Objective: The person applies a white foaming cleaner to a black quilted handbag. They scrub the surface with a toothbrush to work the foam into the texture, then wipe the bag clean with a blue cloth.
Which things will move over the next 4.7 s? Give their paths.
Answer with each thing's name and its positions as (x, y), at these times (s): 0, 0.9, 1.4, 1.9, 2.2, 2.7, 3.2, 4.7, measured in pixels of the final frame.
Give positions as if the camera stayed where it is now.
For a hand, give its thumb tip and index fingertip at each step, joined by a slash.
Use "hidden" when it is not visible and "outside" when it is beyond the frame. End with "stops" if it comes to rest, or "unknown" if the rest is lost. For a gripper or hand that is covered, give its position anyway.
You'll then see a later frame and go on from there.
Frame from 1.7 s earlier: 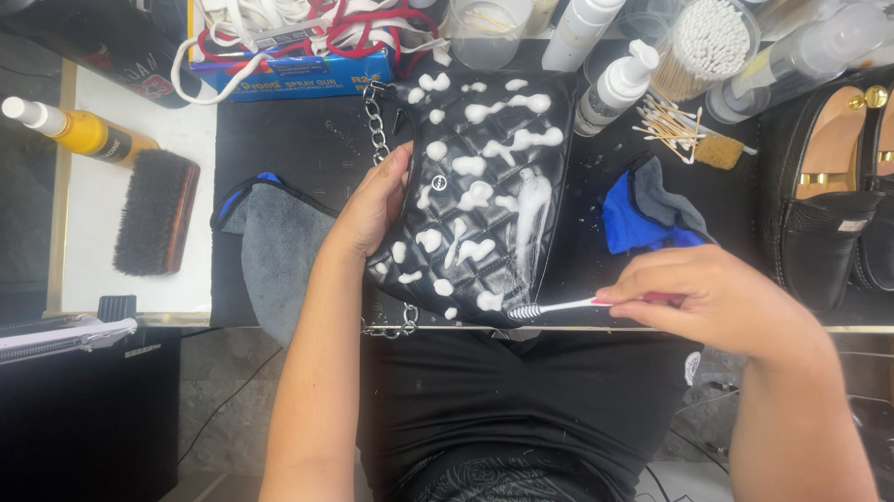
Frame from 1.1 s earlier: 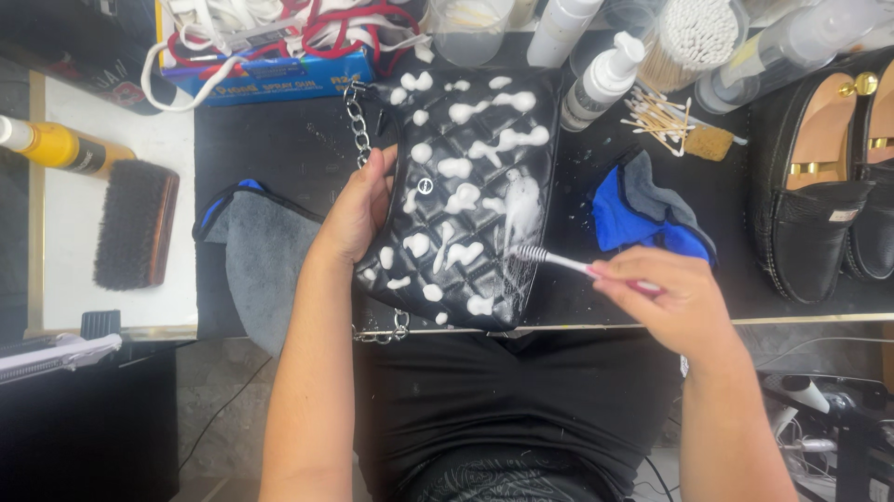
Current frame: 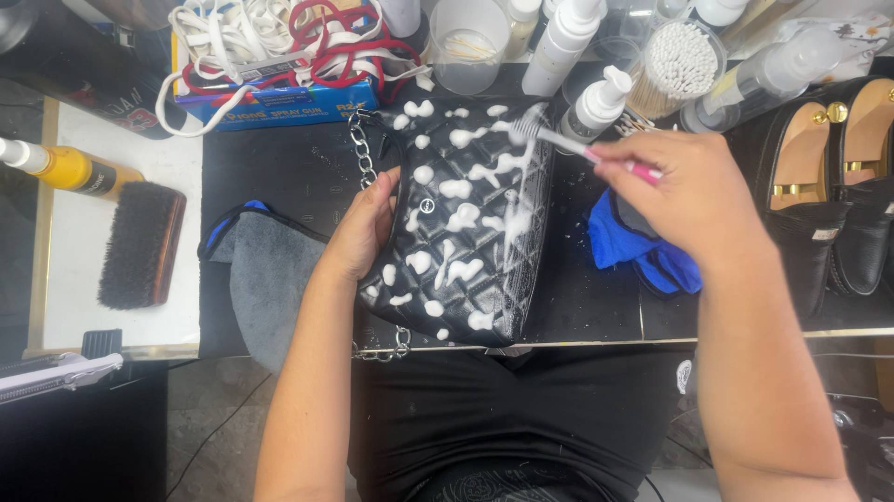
pink and white toothbrush: (587, 152) (563, 211) (565, 259) (563, 299) (553, 278) (564, 188) (569, 155) (518, 269)
right hand: (606, 173)/(601, 152) (592, 227)/(581, 208) (584, 296)/(573, 273) (591, 320)/(567, 298) (577, 310)/(562, 290) (584, 220)/(568, 202) (580, 178)/(569, 159) (533, 284)/(523, 269)

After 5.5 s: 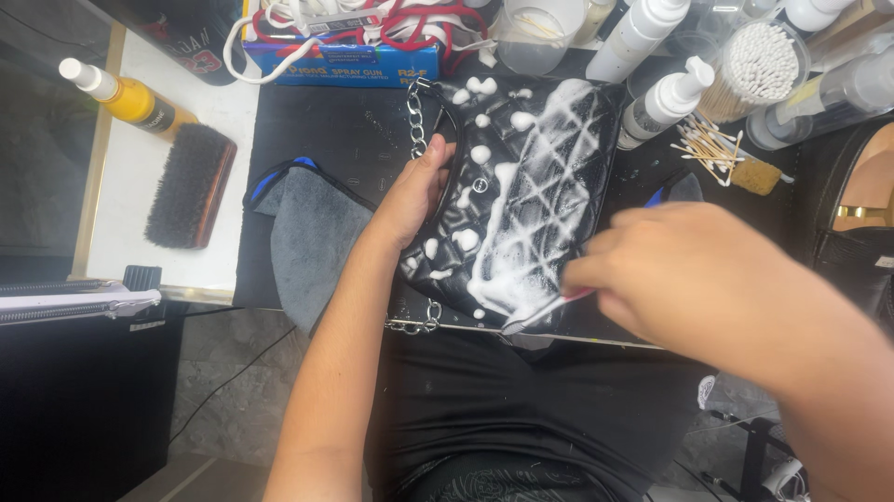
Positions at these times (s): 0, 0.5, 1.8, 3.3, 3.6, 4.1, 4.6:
pink and white toothbrush: (566, 300) (557, 294) (452, 257) (497, 281) (471, 270) (523, 291) (629, 131)
left hand: (435, 135)/(481, 149) (427, 130)/(482, 148) (408, 123)/(482, 145) (397, 121)/(478, 148) (402, 124)/(476, 146) (414, 130)/(476, 144) (443, 151)/(489, 153)
right hand: (601, 303)/(576, 290) (574, 295)/(554, 285) (476, 253)/(456, 255) (528, 316)/(502, 284) (499, 294)/(477, 272) (560, 302)/(529, 279) (651, 160)/(637, 136)

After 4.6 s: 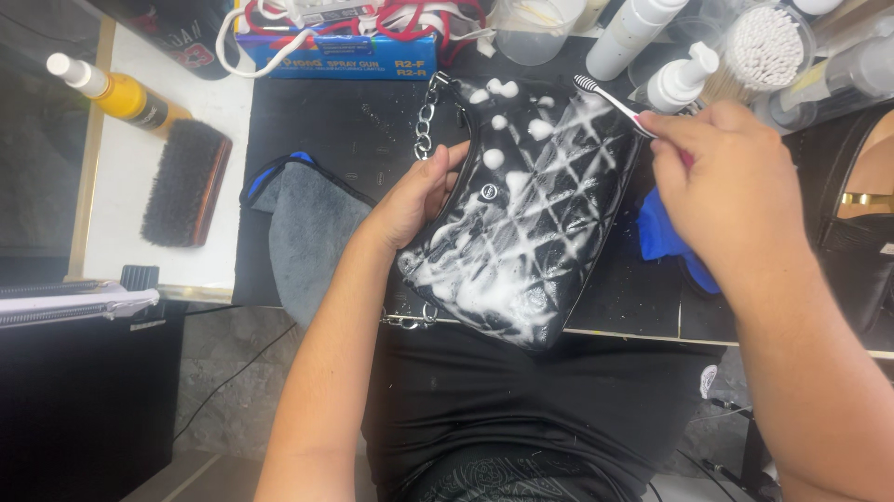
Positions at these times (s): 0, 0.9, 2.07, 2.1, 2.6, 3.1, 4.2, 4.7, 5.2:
pink and white toothbrush: (637, 119) (700, 120) (608, 98) (626, 96) (605, 153) (573, 206) (551, 209) (522, 225) (476, 256)
left hand: (442, 143)/(490, 144) (403, 144)/(481, 141) (408, 153)/(479, 136) (406, 154)/(477, 135) (402, 137)/(475, 137) (401, 119)/(482, 132) (401, 125)/(478, 128) (397, 126)/(474, 135) (393, 123)/(482, 135)
right hand: (660, 149)/(646, 123) (713, 144)/(711, 109) (626, 115)/(620, 81) (638, 111)/(633, 78) (638, 166)/(615, 140) (611, 221)/(583, 199) (597, 208)/(562, 195) (564, 232)/(533, 216) (516, 264)/(484, 249)

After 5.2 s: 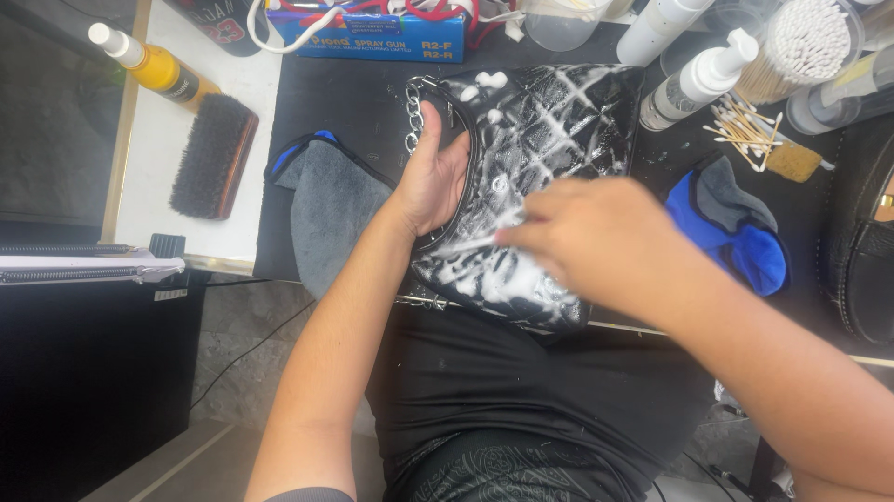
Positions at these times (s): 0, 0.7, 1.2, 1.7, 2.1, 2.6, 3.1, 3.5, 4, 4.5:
black quilted handbag: (538, 195) (536, 191) (534, 193) (534, 195) (536, 201) (523, 205) (520, 203) (505, 208) (506, 209) (514, 216)
pink and white toothbrush: (496, 240) (455, 246) (477, 251) (593, 229) (579, 232) (692, 164) (649, 156) (606, 177) (599, 175) (640, 170)
left hand: (419, 105)/(506, 123) (409, 97)/(504, 134) (415, 109)/(498, 134) (428, 118)/(495, 125) (406, 117)/(515, 146) (528, 57)/(535, 96) (528, 44)/(517, 100) (510, 14)/(505, 107) (493, 4)/(509, 112) (481, 6)/(511, 120)
right hand: (535, 250)/(505, 233) (500, 259)/(468, 247) (529, 252)/(487, 243) (628, 265)/(596, 240) (624, 247)/(591, 230) (700, 208)/(701, 172) (669, 199)/(660, 171) (644, 209)/(636, 179) (616, 214)/(610, 182) (659, 198)/(650, 169)

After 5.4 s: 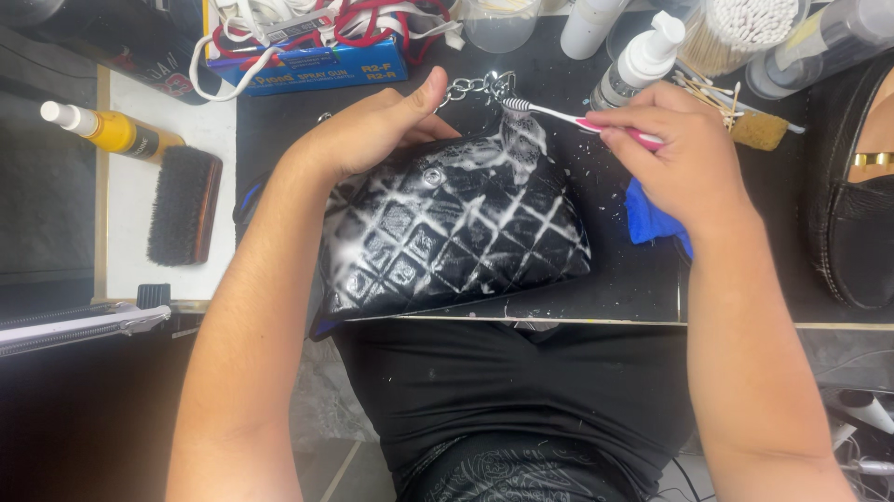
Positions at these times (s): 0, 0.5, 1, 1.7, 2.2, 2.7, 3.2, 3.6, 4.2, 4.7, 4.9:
black quilted handbag: (453, 223) (454, 226) (447, 229) (444, 236) (444, 233) (442, 236) (450, 227) (465, 218) (461, 215) (465, 214) (470, 215)
pink and white toothbrush: (581, 123) (581, 128) (606, 167) (643, 232) (585, 214) (618, 288) (645, 242) (616, 265) (612, 222) (595, 205) (588, 206)
left hand: (436, 78)/(452, 140) (451, 89)/(446, 147) (233, 178)/(277, 152) (293, 141)/(304, 122) (304, 145)/(316, 130) (298, 137)/(312, 123) (310, 112)/(323, 119) (330, 113)/(332, 125) (280, 129)/(309, 118) (273, 173)/(322, 140) (288, 177)/(373, 134)
right hand: (603, 147)/(590, 124) (601, 148)/(591, 127) (625, 185)/(615, 160) (661, 251)/(646, 223) (606, 245)/(594, 213) (636, 315)/(625, 281) (604, 282)/(624, 245) (572, 304)/(604, 264) (581, 265)/(586, 235) (589, 233)/(571, 203) (575, 228)/(570, 203)

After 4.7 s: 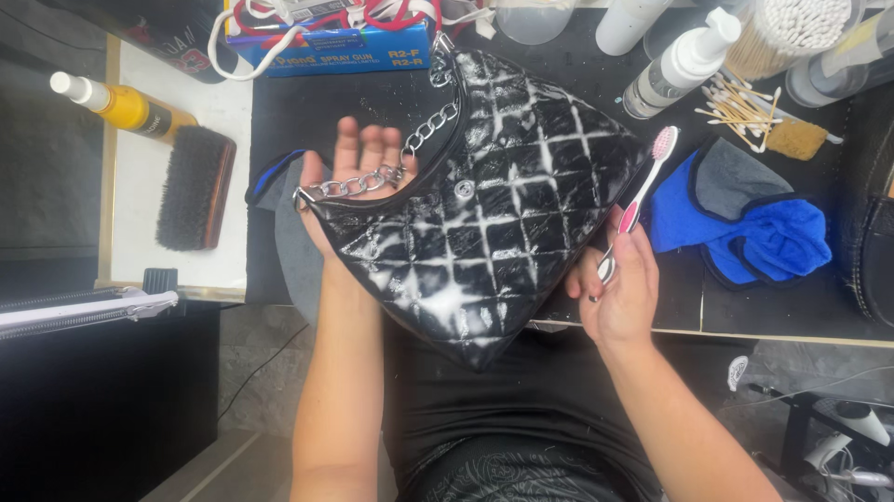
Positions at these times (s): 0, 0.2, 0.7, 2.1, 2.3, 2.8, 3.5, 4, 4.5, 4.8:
pink and white toothbrush: (633, 209) (624, 210) (618, 195) (578, 309) (566, 344) (629, 245) (604, 321) (605, 332) (642, 188) (674, 122)
left hand: (303, 156)/(355, 124) (324, 163)/(411, 122) (437, 138)/(471, 112) (428, 111)/(441, 93) (427, 111)/(440, 93) (431, 113)/(443, 96) stops
right hand: (625, 237)/(608, 205) (610, 232)/(606, 205) (619, 213)/(600, 200) (609, 340)/(581, 318) (596, 367)/(567, 343) (641, 261)/(632, 243) (625, 324)/(617, 309) (620, 338)/(612, 326) (651, 209)/(652, 185) (681, 145)/(684, 121)

